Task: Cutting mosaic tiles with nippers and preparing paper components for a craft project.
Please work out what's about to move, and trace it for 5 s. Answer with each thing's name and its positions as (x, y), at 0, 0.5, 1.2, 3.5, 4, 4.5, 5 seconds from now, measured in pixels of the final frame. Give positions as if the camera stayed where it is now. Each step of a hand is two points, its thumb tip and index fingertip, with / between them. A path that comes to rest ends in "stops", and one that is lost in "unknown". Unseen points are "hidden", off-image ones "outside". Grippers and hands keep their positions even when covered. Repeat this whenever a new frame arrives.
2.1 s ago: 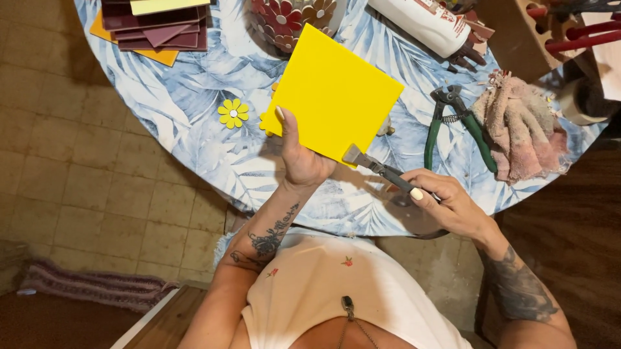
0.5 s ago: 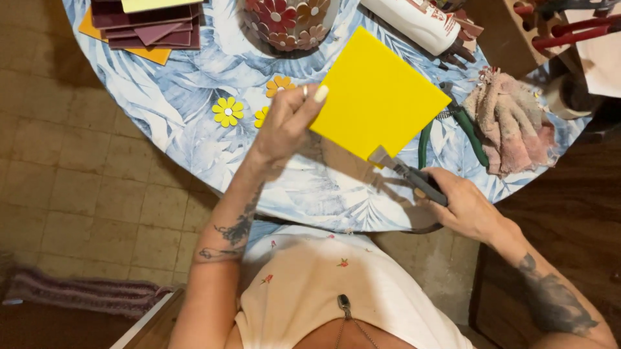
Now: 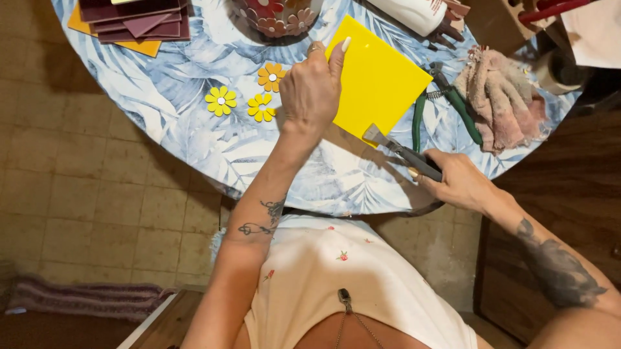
large yellow tile: (376, 81) (375, 87) (357, 82) outside stops
black-handled breaking pliers: (406, 155) (404, 158) (404, 177) (372, 27) (374, 40) stops
yellow tile strip: hidden hidden (341, 138) (341, 138) (306, 165) (309, 170) (361, 134)
left hand: (345, 49)/(323, 62) (348, 54)/(325, 67) (324, 49)/(308, 75) unknown
right hand: (414, 175)/(427, 175) (421, 179)/(423, 177) (419, 197)/(406, 172) (378, 52)/(390, 23) (381, 129)/(384, 115) (335, 173)/(337, 167) (414, 131)/(422, 126)

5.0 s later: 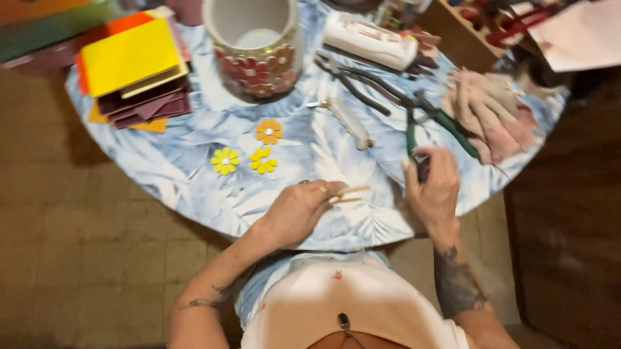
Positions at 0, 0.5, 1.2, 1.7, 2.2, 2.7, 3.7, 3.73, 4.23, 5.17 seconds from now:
green-handled tile nippers: (433, 124) (432, 128) (431, 152) (396, 169) (376, 177) (376, 180) (374, 179) (374, 179) (387, 164) (441, 162)
yellow tile strip: (349, 191) (353, 179) (328, 202) (308, 199) (313, 194) (316, 196) (315, 194) (315, 194) (309, 189) (336, 120)
left hand: (336, 201)/(341, 193) (337, 186)/(345, 183) (312, 214)/(325, 199) (305, 199)/(324, 193) (305, 195)/(327, 190) (309, 195)/(327, 191) (309, 194)/(321, 187) (308, 194)/(321, 187) (309, 193)/(317, 184) (322, 147)/(334, 93)
right hand: (408, 162)/(415, 156) (425, 149)/(439, 153) (422, 184)/(429, 157) (404, 185)/(391, 166) (407, 187)/(382, 163) (407, 188)/(380, 165) (396, 183)/(386, 177) (396, 183)/(386, 177) (399, 176)/(390, 165) (421, 190)/(410, 169)

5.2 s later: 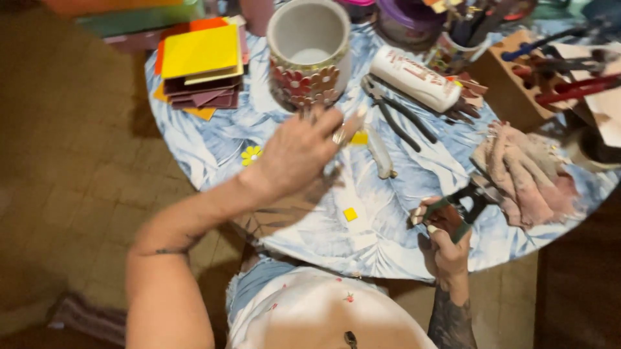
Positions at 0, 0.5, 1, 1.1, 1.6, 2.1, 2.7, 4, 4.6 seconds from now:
green-handled tile nippers: (460, 207) (463, 202) (458, 201) (458, 201) (460, 203) (460, 203) (461, 204) (427, 92) (396, 159)
yellow tile strip: (357, 138) (428, 30) outside outside outside hidden hidden hidden hidden
small yellow tile piece: (350, 214) (350, 214) (350, 214) (350, 214) (350, 214) (350, 214) (348, 216) (344, 154) (351, 139)
translucent-handled glass cutter: (379, 155) (379, 155) (379, 155) (379, 155) (379, 155) (379, 155) (379, 155) (405, 110) (404, 113)
right hand: (430, 228)/(424, 204) (431, 223)/(424, 201) (425, 220)/(422, 198) (426, 221)/(421, 198) (430, 219)/(424, 197) (426, 221)/(422, 200) (425, 217)/(423, 197) (415, 116)/(435, 108) (409, 172)/(401, 154)

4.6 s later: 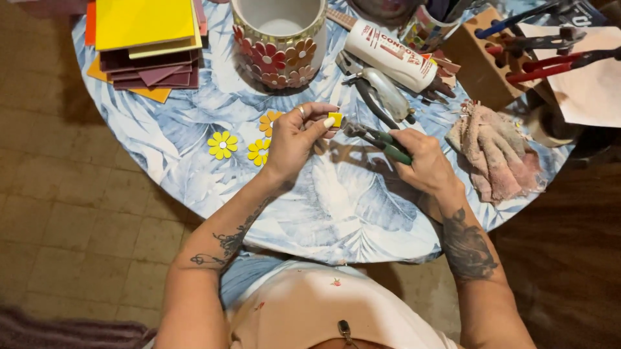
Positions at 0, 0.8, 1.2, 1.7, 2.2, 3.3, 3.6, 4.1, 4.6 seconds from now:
left hand: (331, 122)/(336, 108) (340, 119)/(342, 110) (332, 119)/(336, 110) (333, 124)/(338, 118) (331, 131)/(335, 125) (332, 122)/(337, 116) (333, 122)/(339, 116) (333, 122)/(338, 116) (331, 124)/(336, 119)

